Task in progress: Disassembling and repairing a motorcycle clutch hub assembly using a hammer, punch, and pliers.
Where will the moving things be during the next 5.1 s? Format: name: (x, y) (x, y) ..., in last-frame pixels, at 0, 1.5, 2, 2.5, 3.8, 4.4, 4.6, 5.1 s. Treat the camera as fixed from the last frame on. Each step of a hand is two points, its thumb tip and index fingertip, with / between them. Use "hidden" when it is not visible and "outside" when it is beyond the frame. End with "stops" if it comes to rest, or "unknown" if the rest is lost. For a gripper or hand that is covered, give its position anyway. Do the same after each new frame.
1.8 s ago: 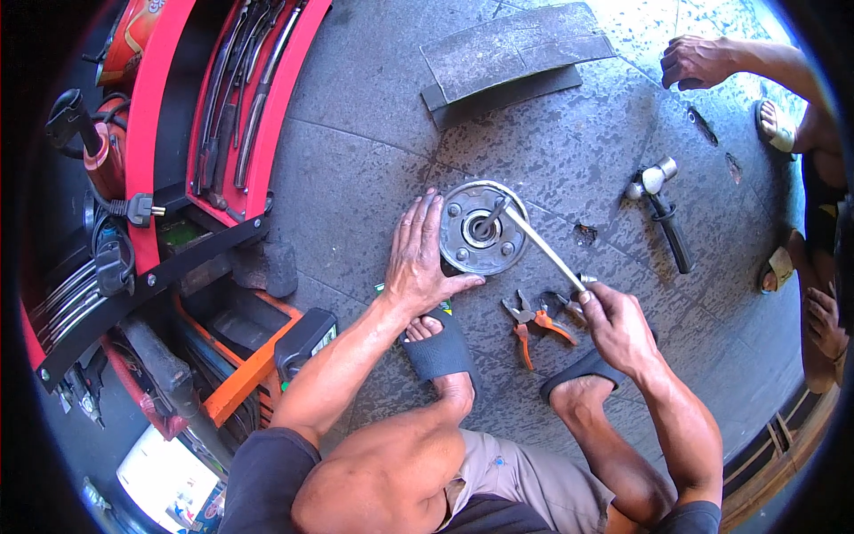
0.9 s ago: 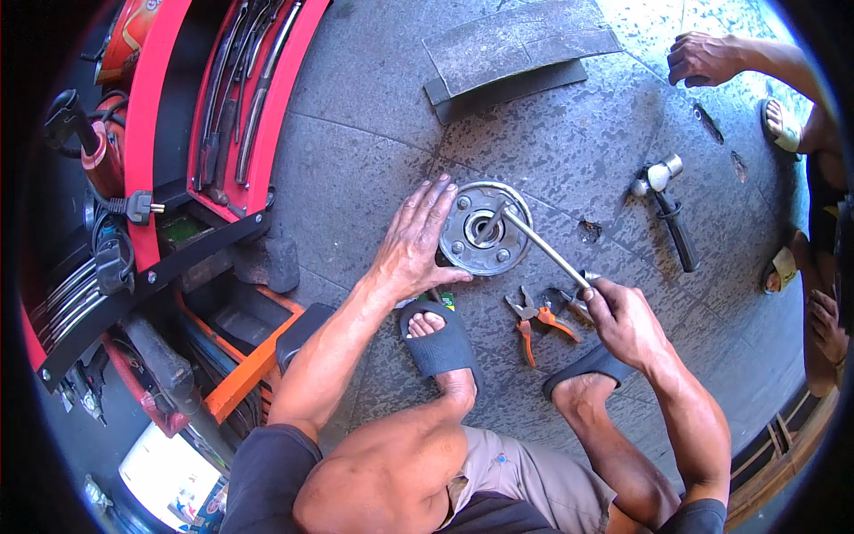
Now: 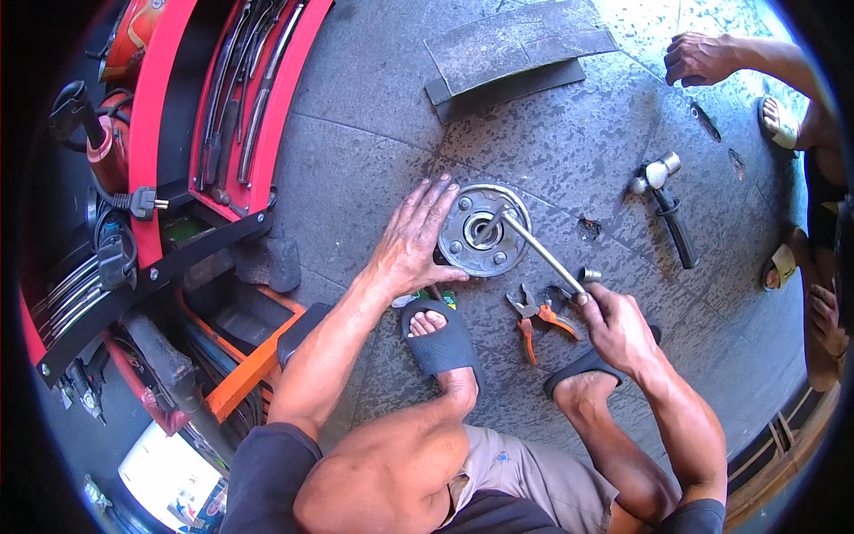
T-handle socket wrench: (543, 251) (604, 244) (578, 245) stops
ball-peen hammer: (666, 207) (666, 207) (671, 204) (541, 277) (536, 281) (526, 266) (614, 250) (653, 230)
left hand: (455, 277)/(453, 186) (478, 235)/(450, 180) (455, 220)/(435, 201) (463, 216)/(448, 211) (468, 214)/(453, 212) (453, 209)/(443, 211) (392, 209)/(394, 214) (374, 232)/(377, 243)
right hand: (586, 293)/(586, 300) (631, 288)/(633, 282) (676, 226)/(696, 200) (556, 298)/(560, 283) (547, 299)/(565, 290) (541, 281)/(562, 276) (618, 266)/(632, 256) (627, 252)/(633, 245)

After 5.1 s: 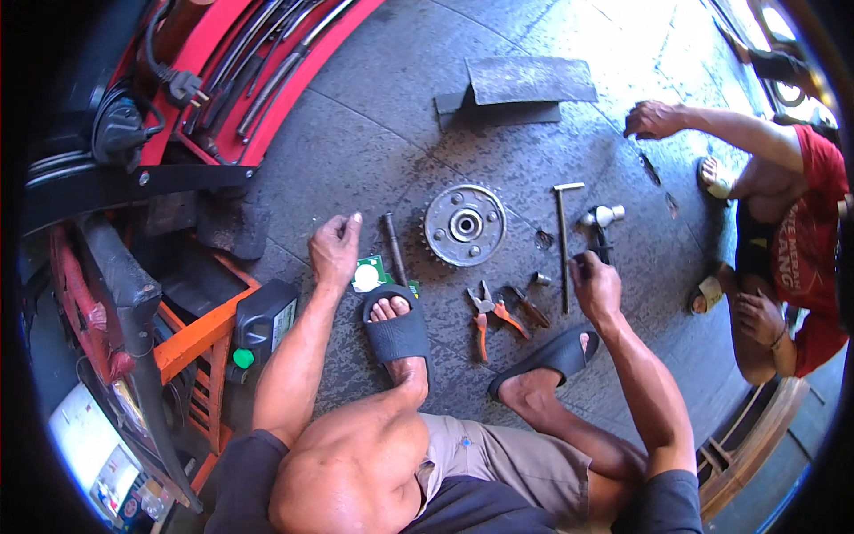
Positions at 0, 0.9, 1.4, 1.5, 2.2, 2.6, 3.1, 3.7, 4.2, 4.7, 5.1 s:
small metal bushing: (540, 279) (554, 291) (516, 267) (510, 264) (501, 292) (492, 281) (512, 267) (525, 202) (500, 208) (531, 151) (503, 76)
long steel rod: hidden hidden hidden hidden hidden hidden hidden (341, 73) (441, 185) (492, 157) (474, 87)
left hand: (356, 212)/(353, 225) (478, 331)/(490, 314) (490, 264)/(512, 268) (494, 264)/(509, 271) (495, 290)/(491, 301) (408, 251)/(396, 256) (289, 80)/(285, 77) (364, 87)/(364, 99) (467, 194)/(476, 196) (456, 173)/(443, 162) (449, 95)/(433, 98)
right hand: (574, 266)/(579, 261) (546, 303)/(550, 290) (502, 283)/(506, 230) (502, 285)/(504, 236) (499, 311)/(500, 282) (497, 298)/(500, 277) (515, 282)/(519, 261) (519, 230)/(522, 201) (501, 230)/(506, 201) (548, 177)/(553, 144) (560, 131)/(580, 68)

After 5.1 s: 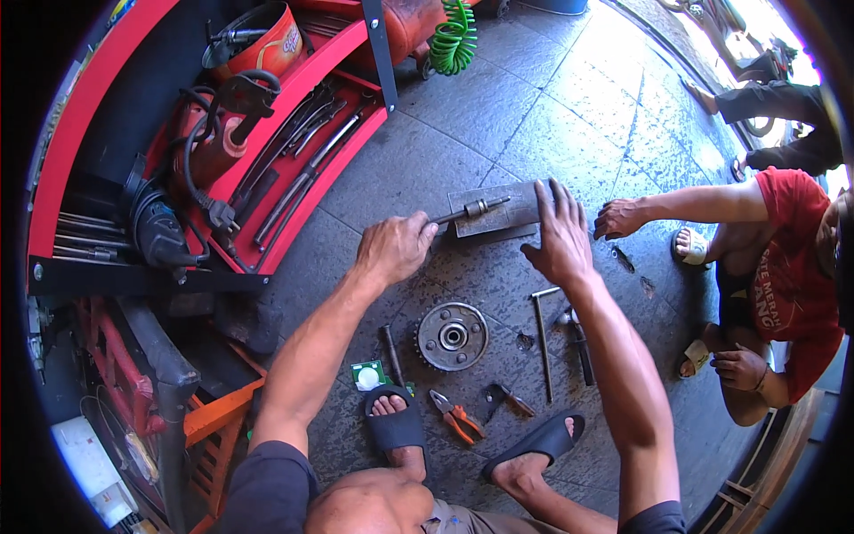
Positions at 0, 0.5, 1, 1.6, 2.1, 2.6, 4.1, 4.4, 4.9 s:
ball-peen hammer: (580, 340) (584, 337) (529, 232) (549, 172) (542, 150) (552, 168) (523, 193) (518, 198) (541, 209)
right hand: (530, 245)/(545, 185) (571, 353)/(597, 335) (534, 266)/(543, 256) (550, 223)/(554, 222) (547, 214)/(557, 211) (554, 222)/(567, 218) (525, 235)/(537, 232) (523, 234)/(534, 235) (537, 249)/(543, 236)

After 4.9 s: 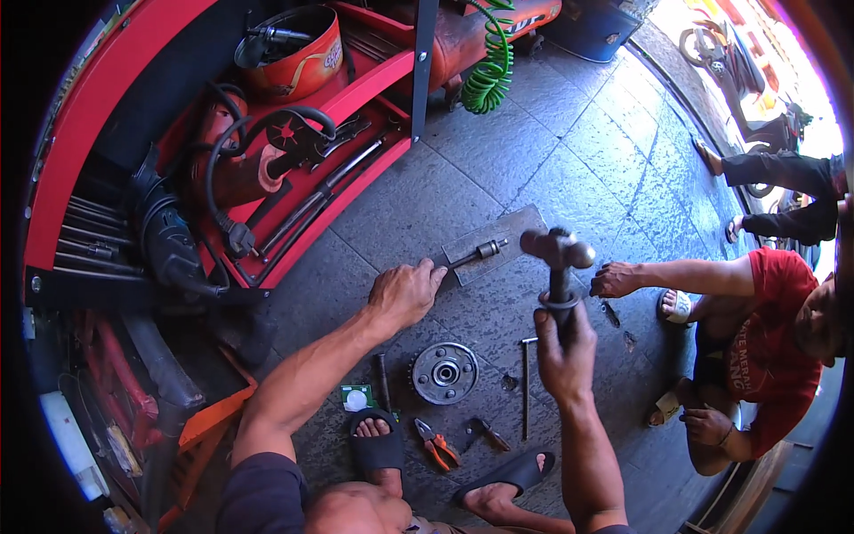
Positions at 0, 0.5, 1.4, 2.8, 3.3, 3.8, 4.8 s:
ball-peen hammer: (558, 286) (537, 309) (536, 259) (567, 333) (584, 393) stops
small metal bushing: (487, 248) (475, 249) (480, 242) (483, 233) (488, 245) (493, 357) hidden
long steel rod: (458, 262) (448, 260) (451, 254) (450, 258) (455, 268) (450, 366) (473, 403)
left hand: (441, 271)/(424, 275) (430, 272)/(411, 277) (433, 267)/(415, 270) (431, 276)/(414, 287) (440, 284)/(425, 283) (427, 381)/(421, 366) (286, 314)/(236, 321)
right hand: (542, 311)/(549, 299) (525, 329)/(536, 331) (535, 284)/(547, 280) (559, 351)/(571, 352) (528, 330)/(545, 307) (500, 373)/(498, 340) (475, 395)/(467, 389)

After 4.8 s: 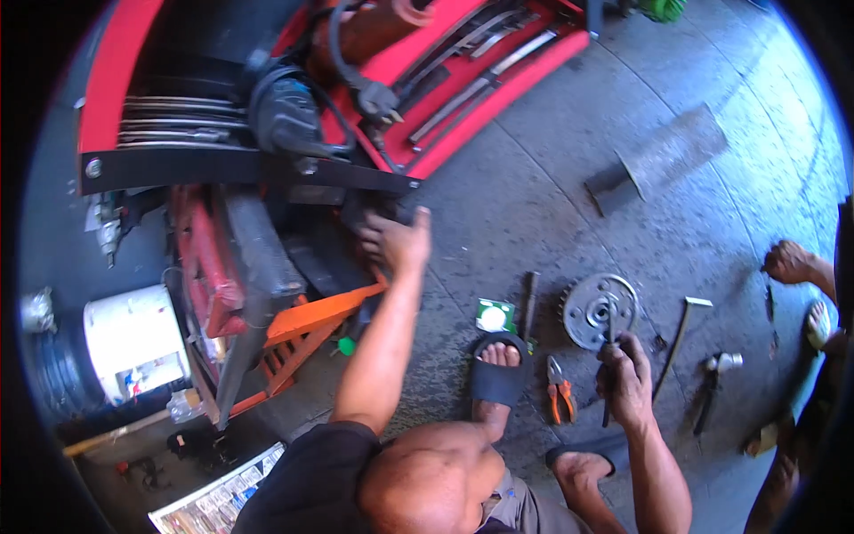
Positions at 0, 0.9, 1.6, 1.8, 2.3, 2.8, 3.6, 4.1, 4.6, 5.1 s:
T-handle socket wrench: (674, 350) (670, 341) (642, 222) (673, 233) (509, 53) (513, 54) hidden hidden hidden hidden
long steel rod: (610, 354) (669, 379) (684, 287) (700, 307) (692, 406) (693, 409) (671, 364) (674, 368) (678, 387) (678, 387)
dark wooden block: (380, 218) (622, 289) (662, 365) (679, 367) stops
left hand: (423, 212)/(364, 215) (607, 349)/(584, 252) (652, 403)/(657, 348) (659, 319)/(666, 296) (502, 76)/(488, 86) (518, 62)/(505, 76) (647, 366)/(648, 330) (653, 347)/(647, 340) (614, 379)/(618, 366) (609, 396)/(620, 379)
right hand: (615, 344)/(608, 335) (661, 390)/(672, 389) (680, 304)/(686, 299) (676, 311)/(675, 308) (678, 411)/(679, 417) (681, 412)/(688, 403) (670, 383)/(681, 358) (669, 375)/(679, 363) (684, 405)/(692, 397) (699, 403)/(721, 385)

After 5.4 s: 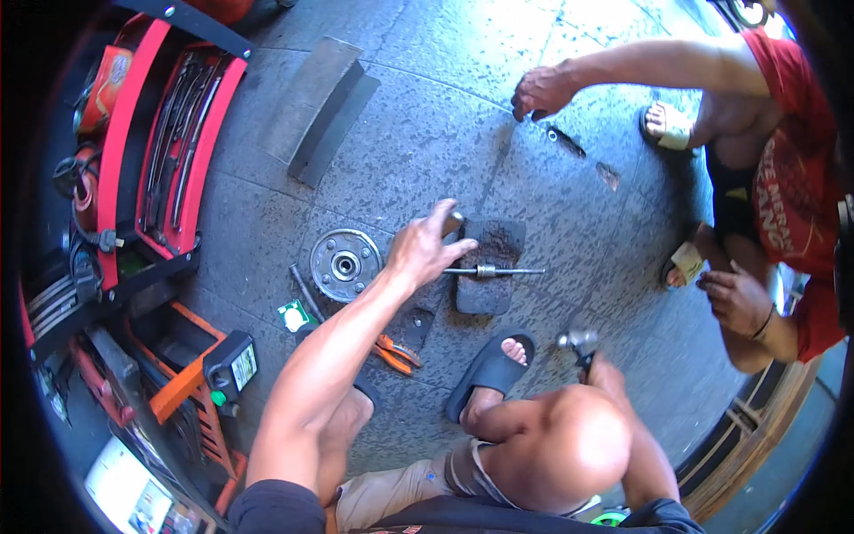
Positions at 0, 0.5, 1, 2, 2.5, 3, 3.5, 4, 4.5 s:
ball-peen hammer: (586, 360) (572, 387) (566, 388) (572, 387) (571, 388) (569, 389) (569, 387) (567, 383) (566, 356)
short steel chisel punch: (452, 223) (442, 236) (449, 236) (487, 258) (493, 265) hidden hidden hidden hidden
left hand: (456, 243)/(435, 209) (466, 257)/(443, 236) (467, 254)/(444, 233) (492, 271)/(491, 254) (489, 276)/(500, 261) (553, 335)/(546, 321) (546, 311)/(535, 303) (545, 307)/(534, 296) (544, 306)/(532, 296)
right hand: (573, 372)/(585, 361) (582, 397)/(572, 398) (561, 397)/(566, 396) (563, 395)/(574, 396) (562, 397)/(574, 395) (564, 397)/(574, 399) (569, 396)/(578, 402) (570, 393)/(577, 400) (564, 375)/(573, 373)

